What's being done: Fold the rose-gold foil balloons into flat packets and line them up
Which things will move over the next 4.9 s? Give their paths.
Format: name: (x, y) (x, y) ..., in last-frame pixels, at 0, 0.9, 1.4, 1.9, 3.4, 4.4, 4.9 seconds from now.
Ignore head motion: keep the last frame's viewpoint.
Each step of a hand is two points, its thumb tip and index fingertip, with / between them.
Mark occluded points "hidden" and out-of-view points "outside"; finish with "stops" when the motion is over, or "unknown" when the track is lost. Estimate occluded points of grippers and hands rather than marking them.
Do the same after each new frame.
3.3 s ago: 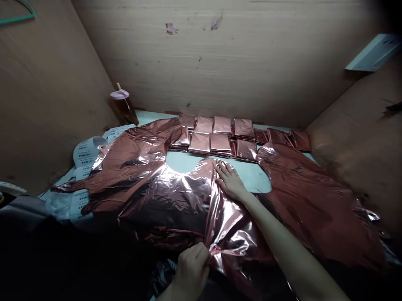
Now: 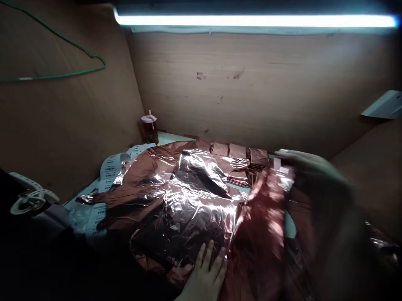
rose-gold foil balloon: (223, 222) (205, 223) (208, 229) (210, 247) (215, 232) (217, 247) (211, 253)
left hand: (218, 278)/(230, 260) (188, 297)/(187, 265) (178, 253)/(185, 256) (179, 272)/(194, 264) (175, 256)/(182, 257) (175, 271)/(180, 263) (172, 284)/(179, 276)

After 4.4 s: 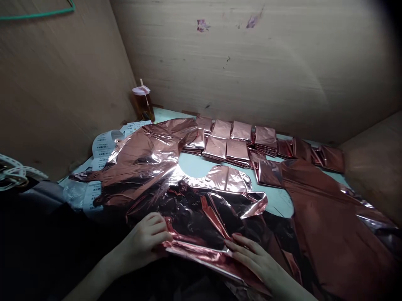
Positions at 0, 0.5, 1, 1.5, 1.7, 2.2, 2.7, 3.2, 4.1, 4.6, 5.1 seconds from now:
rose-gold foil balloon: (210, 224) (204, 229) (211, 215) (215, 213) (220, 215) (214, 220) (214, 220) (224, 226) (204, 218) (197, 209) (193, 201)
left hand: (167, 244)/(172, 238) (165, 254)/(172, 247) (175, 212)/(171, 194) (210, 232)/(213, 211) (212, 235)/(215, 213) (207, 239)/(203, 228) (209, 223)/(217, 207) (208, 221)/(210, 202) (200, 254)/(213, 236) (190, 235)/(194, 236) (187, 222)/(196, 202)
right hand: (244, 271)/(228, 251) (245, 262)/(232, 252) (242, 228)/(244, 229) (218, 233)/(216, 214) (234, 225)/(242, 206) (215, 226)/(209, 219) (214, 244)/(208, 231) (274, 229)/(272, 229) (218, 260)/(205, 235) (210, 226)/(205, 230) (202, 204)/(208, 203)

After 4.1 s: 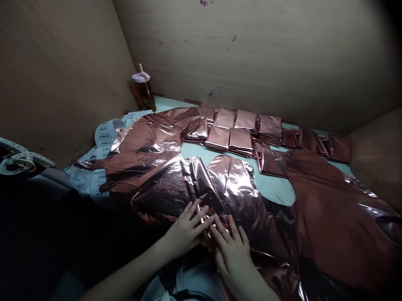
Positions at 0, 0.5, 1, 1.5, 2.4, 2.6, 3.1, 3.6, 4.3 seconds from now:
rose-gold foil balloon: (206, 205) (200, 196) (197, 189) (195, 228) (194, 193) (193, 197) (182, 205) (273, 169) (261, 146)
left hand: (202, 237)/(215, 221) (192, 220)/(196, 220) (189, 208)/(198, 190) (185, 245)/(196, 217) (191, 199)/(195, 184) (193, 203)/(194, 184) (177, 200)/(168, 189) (192, 198)/(182, 178) unknown
right hand: (219, 243)/(206, 220) (212, 212)/(206, 216) (204, 192)/(209, 192) (216, 248)/(196, 219) (199, 193)/(201, 195) (193, 193)/(190, 179) (176, 227)/(183, 189) (275, 179)/(274, 161) (259, 156)/(258, 142)

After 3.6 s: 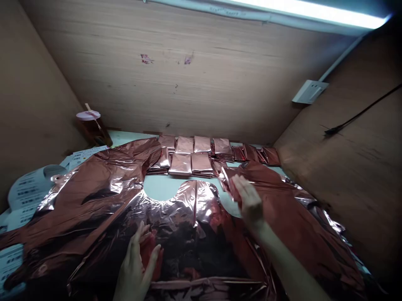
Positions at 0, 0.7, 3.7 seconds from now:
rose-gold foil balloon: (232, 186) (221, 164) (221, 162)
rose-gold foil balloon: (195, 234) hidden (191, 208)
right hand: (234, 197)/(228, 181) (220, 175)/(217, 162) (256, 162)/(258, 158)

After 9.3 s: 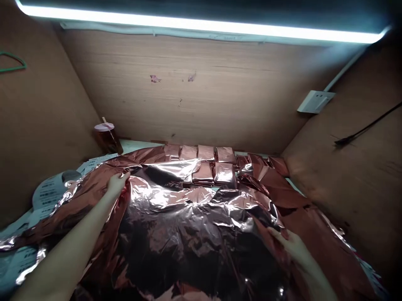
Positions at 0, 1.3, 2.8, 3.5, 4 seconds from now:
rose-gold foil balloon: (198, 234) (150, 234) (158, 246) (172, 228) (181, 234)
left hand: (134, 172)/(129, 175) (108, 262)/(138, 241) outside/(125, 257) (139, 253)/(135, 232) (167, 260)/(169, 239)

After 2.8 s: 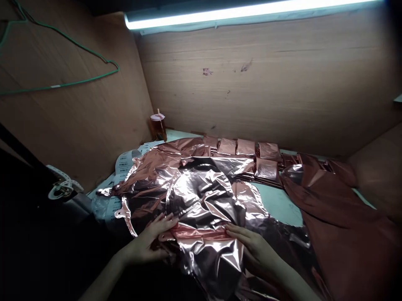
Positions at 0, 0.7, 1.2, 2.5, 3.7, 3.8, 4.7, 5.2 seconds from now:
rose-gold foil balloon: (204, 217) (214, 207) (222, 214) (224, 216) (231, 222) (232, 222) (229, 223) (234, 236)
left hand: (170, 247)/(179, 218) (189, 218)/(184, 203) (211, 231)/(213, 214) (183, 240)/(197, 233) (204, 224)/(204, 215) (222, 238)/(225, 222) (225, 242)/(226, 222) (185, 227)/(178, 213)
right hand: (238, 241)/(223, 230) (249, 216)/(248, 227) (249, 225)/(249, 232) (263, 255)/(247, 240) (255, 228)/(263, 234) (256, 226)/(264, 233) (223, 199)/(223, 199) (234, 254)/(223, 248)

